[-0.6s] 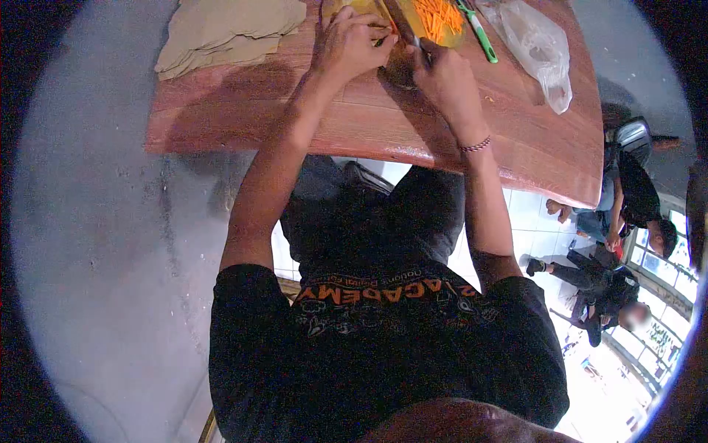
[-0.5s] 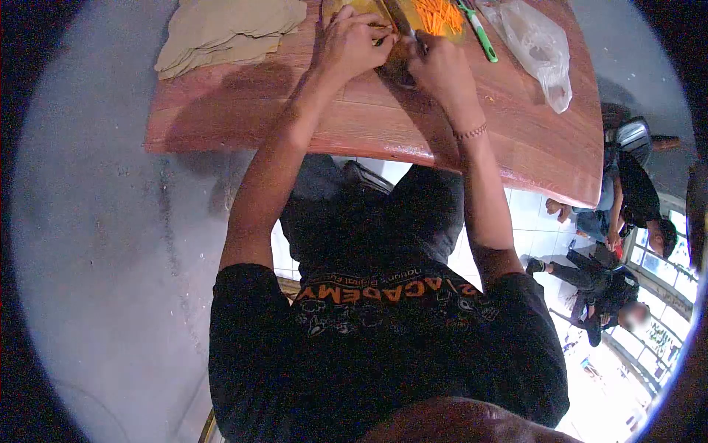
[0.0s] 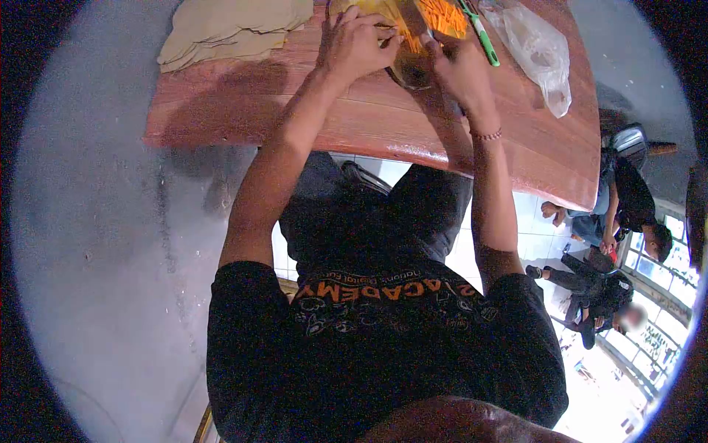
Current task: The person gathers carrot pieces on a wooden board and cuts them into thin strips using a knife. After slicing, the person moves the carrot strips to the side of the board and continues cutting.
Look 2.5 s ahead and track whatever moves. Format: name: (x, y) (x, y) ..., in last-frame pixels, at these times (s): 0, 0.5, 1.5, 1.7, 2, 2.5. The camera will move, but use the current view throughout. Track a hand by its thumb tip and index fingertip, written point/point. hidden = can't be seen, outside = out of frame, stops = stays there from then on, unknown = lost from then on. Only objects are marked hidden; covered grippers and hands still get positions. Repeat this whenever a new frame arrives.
right hand: (424, 40)/(433, 38) (425, 53)/(426, 51) (424, 35)/(431, 44) (422, 47)/(427, 49) stops

